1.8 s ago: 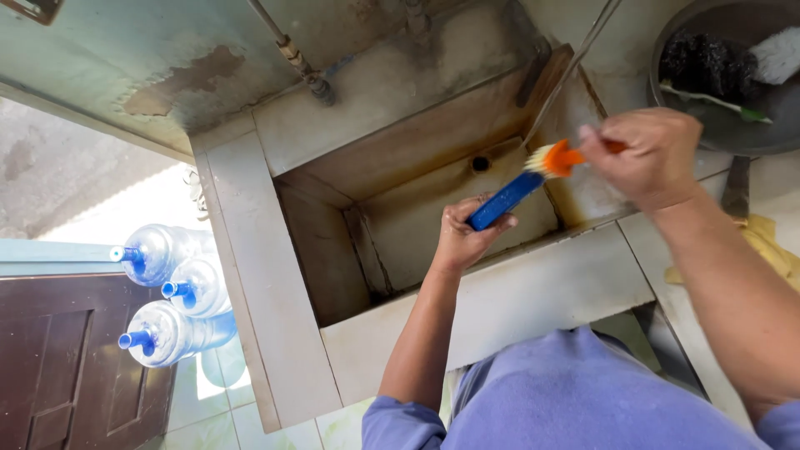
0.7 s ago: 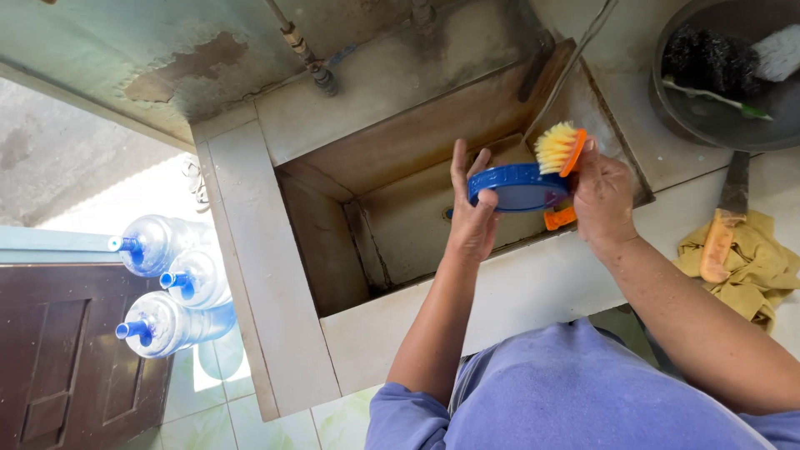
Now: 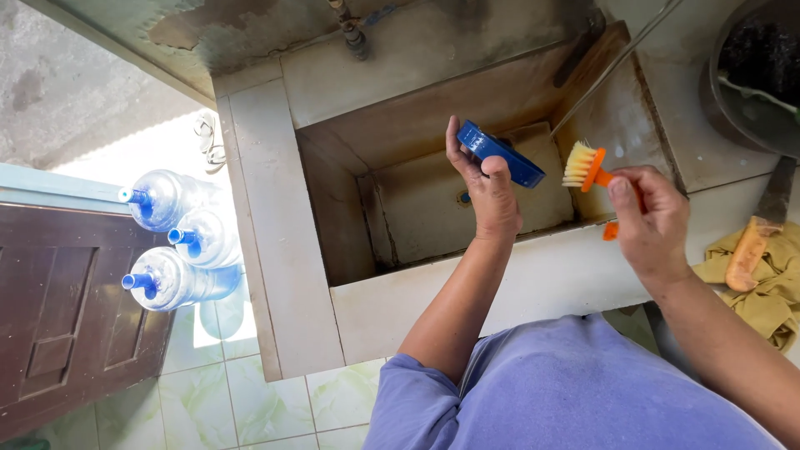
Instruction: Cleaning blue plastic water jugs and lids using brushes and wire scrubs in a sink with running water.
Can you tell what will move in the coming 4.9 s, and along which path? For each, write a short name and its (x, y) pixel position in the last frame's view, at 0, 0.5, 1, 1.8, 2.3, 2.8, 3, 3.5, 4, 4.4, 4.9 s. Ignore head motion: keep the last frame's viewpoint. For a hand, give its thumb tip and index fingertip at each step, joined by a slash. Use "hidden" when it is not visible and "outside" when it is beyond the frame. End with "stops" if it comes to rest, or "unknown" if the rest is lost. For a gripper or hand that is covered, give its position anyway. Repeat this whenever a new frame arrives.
round blue plastic lid: (502, 155) (503, 149) (537, 171) (560, 154) (588, 150) (587, 147) (585, 130) (580, 150) (567, 144) (572, 155) (588, 129)
orange scrub brush: (605, 179) (555, 181) (585, 167) (551, 193) (603, 178) (563, 196) (575, 157) (560, 158) (597, 139) (564, 143) (766, 81)
left hand: (489, 166)/(453, 123) (479, 148)/(475, 130) (494, 141)/(533, 113) (518, 123)/(576, 96) (578, 128)/(606, 94) (582, 144)/(609, 126) (562, 125)/(601, 89) (540, 122)/(583, 102) (529, 116)/(566, 98) (535, 124)/(573, 116) (545, 104)/(589, 100)
right hand: (615, 181)/(608, 185) (561, 186)/(578, 178) (576, 169)/(600, 171) (565, 187)/(588, 187) (609, 179)/(617, 182) (567, 195)/(578, 207) (595, 143)/(584, 167) (570, 157)/(578, 162) (591, 146)/(609, 152) (572, 155)/(590, 160) (761, 80)/(793, 67)

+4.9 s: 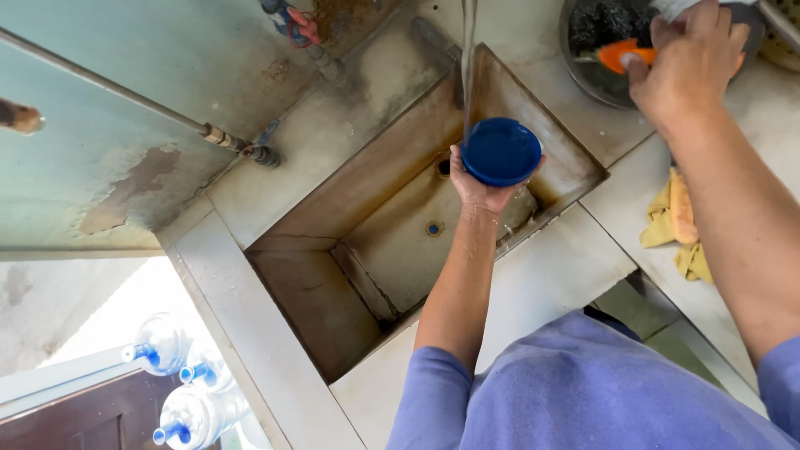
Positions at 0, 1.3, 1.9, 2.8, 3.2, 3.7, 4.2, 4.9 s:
round blue plastic lid: (501, 151) (475, 149) (479, 158) (449, 177) (459, 185) (498, 176) (485, 170) (460, 172)
orange scrub brush: (630, 56) (665, 88) stops
left hand: (453, 145)/(490, 126) (456, 148)/(482, 139) (433, 164)/(462, 154) (431, 174)/(456, 154) (415, 195)/(437, 173) (449, 175)/(468, 173) (451, 168)/(459, 157) (466, 190)/(450, 182)
right hand: (619, 66)/(641, 46) (478, 144)/(473, 140) (487, 203)/(460, 186) (442, 158)/(423, 147) (451, 131)/(455, 140) (505, 138)/(499, 143) (512, 201)/(498, 199) (475, 188)/(480, 161)

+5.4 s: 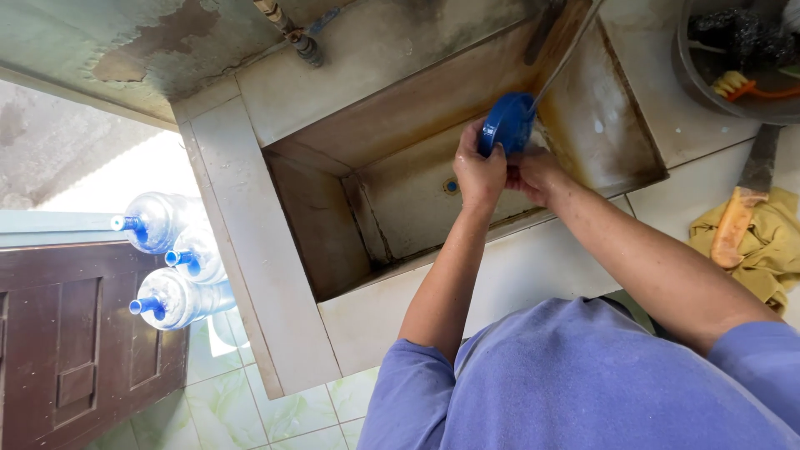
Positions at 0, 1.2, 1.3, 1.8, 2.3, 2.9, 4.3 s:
round blue plastic lid: (508, 125) (530, 144) (530, 141) (512, 138) (512, 146) (542, 139) (505, 127)
left hand: (496, 144)/(485, 123) (514, 154)/(505, 144) (518, 144)/(506, 132) (486, 141)/(512, 133) (462, 145)/(473, 134) (503, 133)/(513, 119) (477, 146)/(466, 117)
right hand: (506, 154)/(499, 150) (548, 148)/(549, 156) (535, 158)/(547, 151) (512, 129)/(524, 87) (533, 135)/(537, 124) (550, 157)/(562, 128) (535, 163)/(523, 157)

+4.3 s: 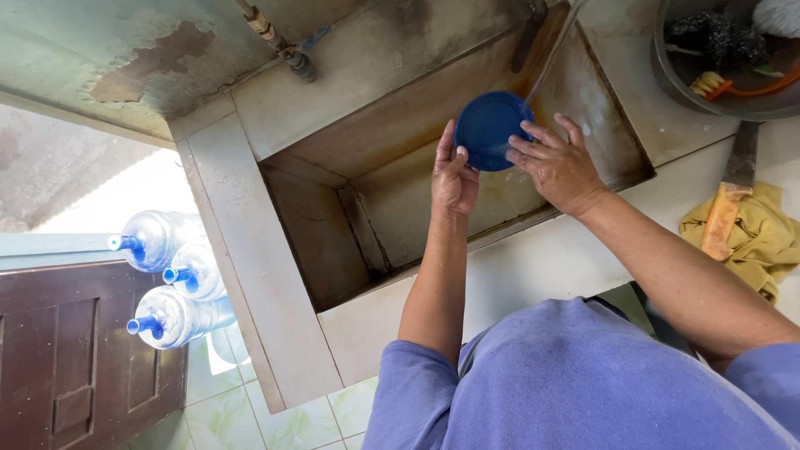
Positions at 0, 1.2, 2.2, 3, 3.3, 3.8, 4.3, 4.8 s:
round blue plastic lid: (494, 130) (509, 126) (508, 125) (513, 114) (525, 112) (491, 121) (494, 144) (519, 178)
left hand: (469, 149)/(456, 122) (478, 139)/(475, 117) (471, 137)/(475, 118) (474, 123)/(472, 103) (483, 121)/(481, 101) (466, 120)/(456, 97) (470, 144)/(461, 127) (498, 175)/(498, 155)
right hand: (525, 164)/(513, 158) (532, 162)/(523, 161) (528, 161)/(519, 161) (535, 156)/(526, 156) (546, 154)/(539, 155) (521, 157)/(516, 150) (531, 139)/(529, 129) (544, 165)/(544, 153)

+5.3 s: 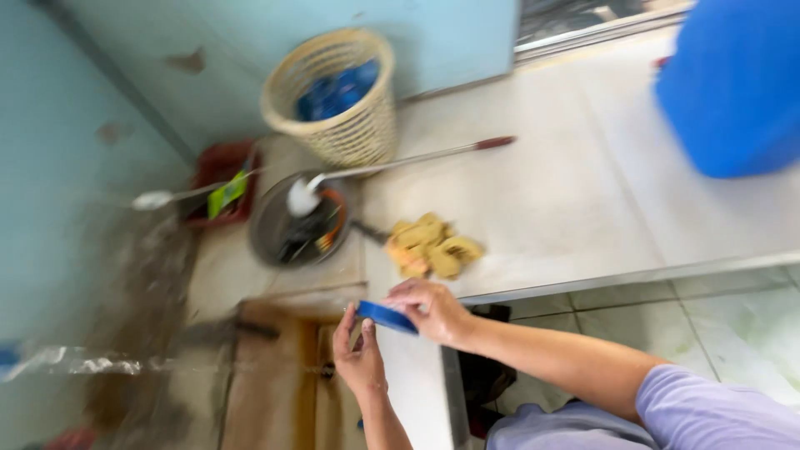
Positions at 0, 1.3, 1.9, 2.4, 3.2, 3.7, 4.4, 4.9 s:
round blue plastic lid: (388, 318) outside outside outside outside outside outside hidden
blue rectangular water jug: (738, 87) (738, 87) (738, 87) (738, 87) outside outside outside hidden
left hand: (370, 320)/(351, 306) outside outside outside outside outside outside (741, 82)/(700, 62)
right hand: (401, 305)/(385, 304) outside outside outside outside outside outside outside/(786, 24)

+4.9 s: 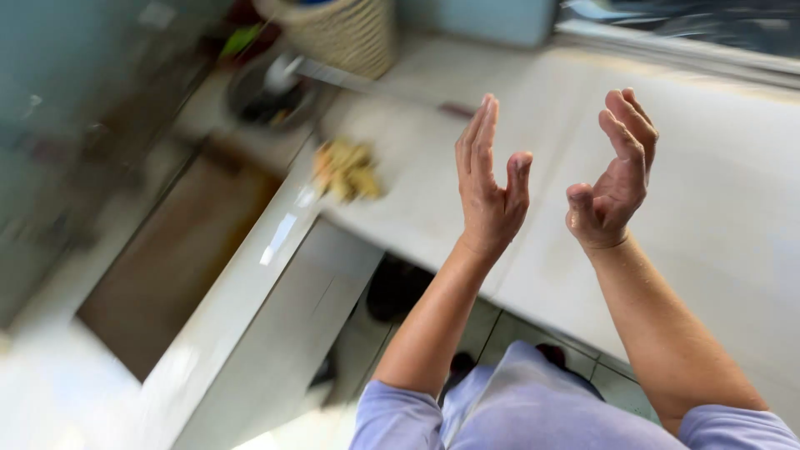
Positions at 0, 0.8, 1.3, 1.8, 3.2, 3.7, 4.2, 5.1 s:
round translucent blue water jug: hidden outside outside outside outside outside outside (203, 232)
left hand: (527, 149)/(490, 105) outside outside outside outside outside outside (147, 193)/(129, 183)
right hand: (578, 185)/(609, 112) outside outside outside outside outside outside (155, 246)/(151, 228)

